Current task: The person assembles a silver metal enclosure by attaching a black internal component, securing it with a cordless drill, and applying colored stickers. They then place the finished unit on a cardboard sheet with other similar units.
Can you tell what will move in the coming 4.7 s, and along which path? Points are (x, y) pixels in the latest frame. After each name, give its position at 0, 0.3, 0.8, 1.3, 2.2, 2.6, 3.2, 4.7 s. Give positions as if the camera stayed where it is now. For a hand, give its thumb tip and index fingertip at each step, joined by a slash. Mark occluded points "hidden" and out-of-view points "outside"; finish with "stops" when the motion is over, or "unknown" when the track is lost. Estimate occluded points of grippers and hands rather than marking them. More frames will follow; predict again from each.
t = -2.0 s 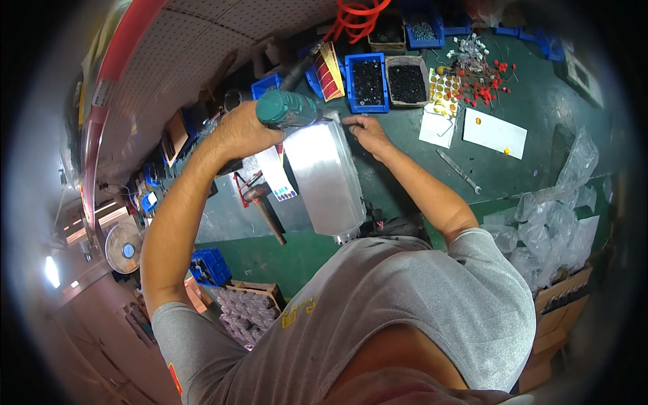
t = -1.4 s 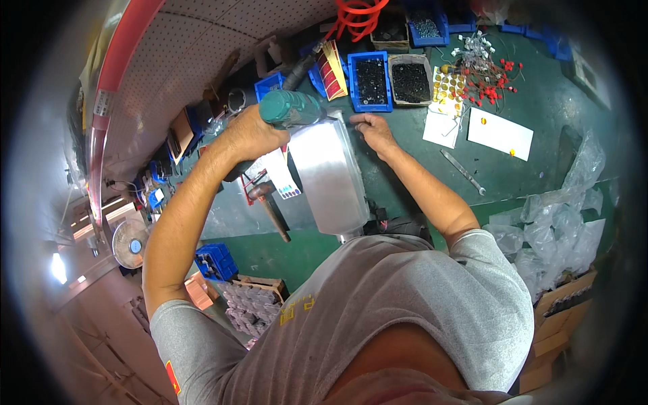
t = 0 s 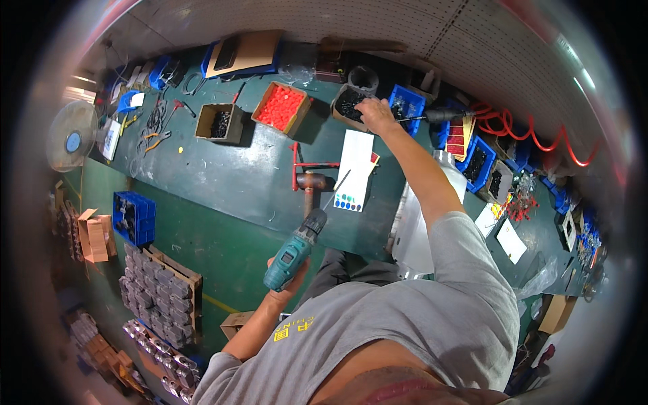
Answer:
teal cordless drill: (294, 253) (289, 253) (289, 244) (339, 254) (379, 290) (430, 288) (457, 281) (311, 232)
small black screw: hidden hidden (378, 131) (437, 243) (435, 286) (428, 264) hidden hidden
left hand: (307, 260)/(305, 257) (302, 259)/(300, 259) (304, 250)/(305, 246) (344, 272)/(348, 262) (374, 312)/(379, 297) (416, 306)/(421, 293) (443, 289)/(449, 277) (326, 247)/(327, 238)
right hand: (364, 113)/(359, 108) (364, 112)/(362, 109) (384, 131)/(381, 127) (445, 242)/(441, 240) (441, 286)/(437, 286) (427, 271)/(424, 261) (415, 271)/(413, 263) (415, 172)/(416, 164)

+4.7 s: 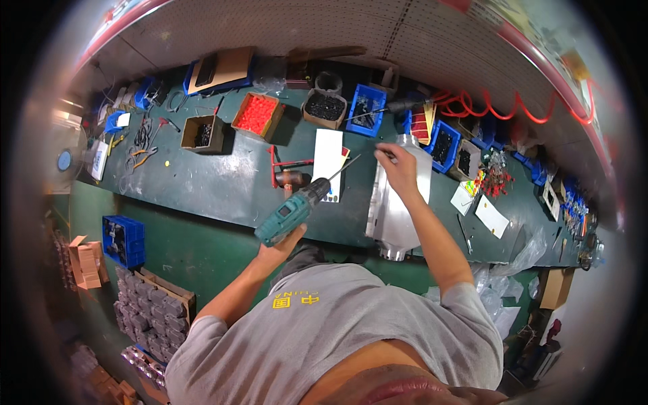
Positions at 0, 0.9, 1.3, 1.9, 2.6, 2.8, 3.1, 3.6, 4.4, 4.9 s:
teal cordless drill: (290, 215) (247, 207) (265, 190) (308, 191) (316, 163) (319, 161) (325, 140) (398, 119) (391, 117) (397, 115)
small black screw: hidden hidden (350, 133) (403, 149) (388, 144) (387, 147) hidden hidden hidden hidden
left hand: (304, 228)/(304, 220) (259, 215)/(258, 205) (279, 203)/(279, 193) (323, 208)/(322, 196) (325, 182)/(323, 175) (329, 177)/(328, 170) (331, 159)/(331, 150) (388, 126)/(392, 115) (385, 136)/(389, 124) (391, 135)/(390, 126)
right hand: (379, 154)/(380, 148) (328, 106)/(328, 106) (357, 134)/(352, 132) (409, 150)/(402, 148) (420, 160)/(411, 157) (423, 168)/(414, 164) (423, 171)/(415, 166) (434, 180)/(427, 176) (463, 212)/(465, 212) (472, 206)/(471, 206)

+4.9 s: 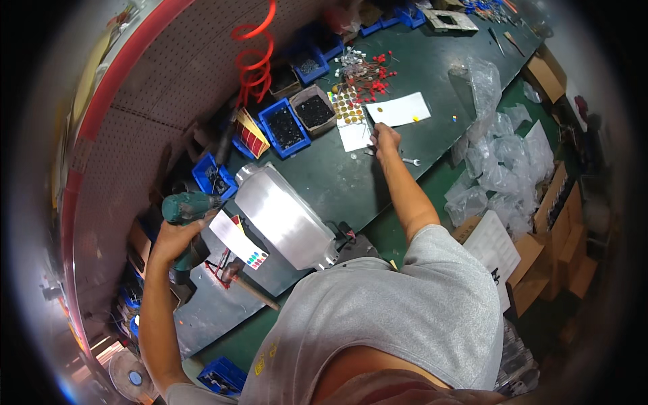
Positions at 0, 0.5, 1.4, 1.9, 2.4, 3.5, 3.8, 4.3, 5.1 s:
teal cordless drill: (188, 209) (187, 254) (236, 262) (239, 275) stops
white backing sheet with round gold stickers: (398, 110) (386, 121) (382, 155) (296, 205) (282, 229) (273, 210) (271, 212) (293, 223) (301, 221)
left hand: (200, 224)/(199, 214) (203, 258)/(195, 250) (244, 271)/(228, 267) (252, 258)/(214, 250) (295, 230)/(294, 219) (319, 209)/(315, 207) (318, 211)/(314, 208) (278, 223)/(275, 202) (278, 222)/(279, 201)
right hand: (376, 124)/(376, 124) (369, 139)/(370, 135) (428, 151)/(424, 147) (356, 232)/(341, 221) (349, 205)/(327, 194) (329, 215)/(326, 208) (330, 211)/(325, 208) (326, 196)/(323, 193) (321, 212)/(312, 199)

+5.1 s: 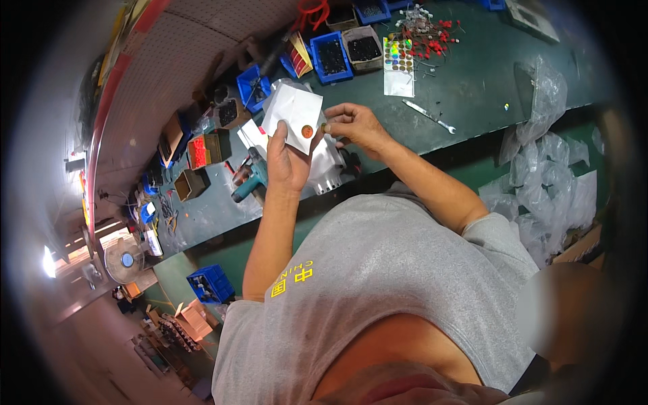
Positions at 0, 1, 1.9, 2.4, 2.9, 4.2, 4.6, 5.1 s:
white backing sheet with round gold stickers: (293, 117) (272, 178) (277, 178) (284, 172) (271, 178) (231, 182) (197, 159) (200, 149)
round holographic sticker: (325, 128) (330, 142) (332, 145) hidden hidden hidden hidden hidden
left hand: (281, 121)/(292, 107) (267, 179)/(268, 167) (271, 178)/(272, 167) (275, 175)/(276, 164) (274, 187)/(273, 180) (233, 188)/(233, 185) (202, 162)/(202, 159) (251, 189)/(252, 185)
right hand: (328, 128)/(327, 117) (335, 142)/(334, 133) (331, 143)/(334, 133) (336, 141)/(337, 132) (363, 122)/(364, 120) (280, 158)/(281, 154) (272, 149)/(278, 139) (275, 150)/(277, 143)

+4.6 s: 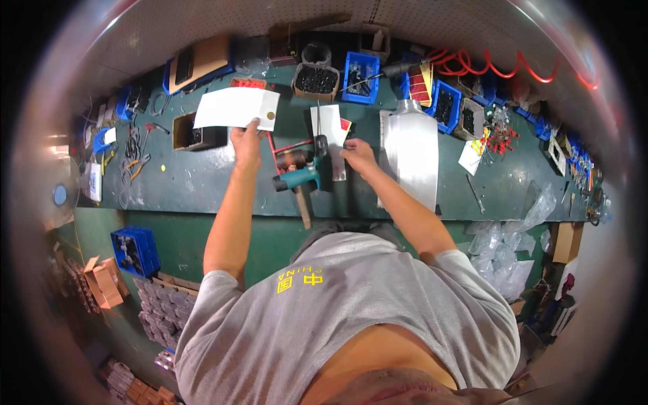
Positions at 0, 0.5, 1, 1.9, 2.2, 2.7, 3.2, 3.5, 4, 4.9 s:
white backing sheet with round gold stickers: (237, 108) (245, 97) stops
long white sheet with oval holographic stickers: (329, 140) (330, 137) (349, 130) (348, 106) (377, 111) (451, 143) (460, 146) (456, 143) (404, 149) (360, 159)
oval holographic sticker: hidden hidden hidden hidden hidden (454, 165) (453, 168) (449, 166) (413, 168) (409, 162)
left hand: (256, 118)/(254, 113) (299, 182)/(298, 178) (345, 153)/(349, 149) (370, 150)/(370, 141) (394, 153)/(391, 143) (446, 164)/(438, 140) (449, 170)/(444, 170) (447, 172)/(443, 170) (403, 179)/(398, 177) (371, 195)/(361, 187)
right hand: (341, 150)/(347, 142) (338, 151)/(344, 145) (368, 131)/(373, 122) (385, 160)/(386, 154) (413, 157)/(405, 159) (460, 165)/(453, 161) (459, 170)/(456, 159) (456, 168)/(452, 156) (417, 169)/(415, 157) (411, 165)/(411, 154)

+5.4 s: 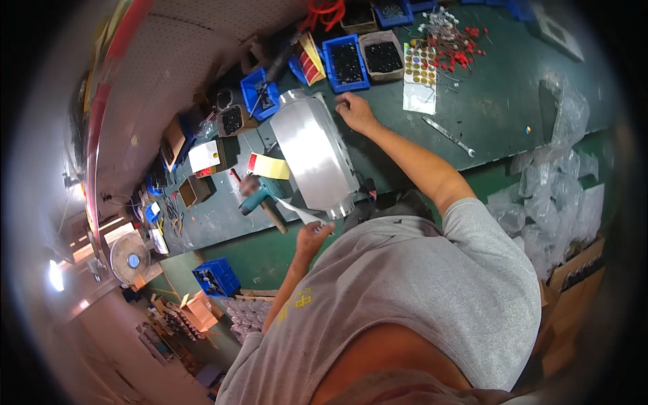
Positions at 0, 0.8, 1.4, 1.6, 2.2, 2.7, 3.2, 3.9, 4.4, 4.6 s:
silver metal enclosure: (314, 153) (310, 158) (294, 168) (295, 167) (324, 150) (315, 154) stops
long white sheet with oval holographic stickers: (302, 214) (345, 217) (334, 218) (334, 217) (324, 216) (283, 202) (348, 71) (327, 49) stops
left hand: (332, 226)/(319, 226) (344, 214)/(345, 209) (308, 225)/(326, 211) (308, 223)/(325, 211) (360, 211)/(354, 206) (299, 212)/(290, 201) (304, 175)/(288, 161) (267, 161)/(248, 166) (263, 164)/(261, 153) (261, 174)/(258, 166)
right hand: (337, 106)/(338, 99) (286, 94)/(284, 91) (261, 111)/(258, 109) (261, 110)/(259, 108) (300, 87)/(297, 84) (310, 139)/(308, 128) (371, 81)/(387, 57) (378, 120)/(391, 107) (255, 167)/(246, 155) (254, 170)/(249, 159)

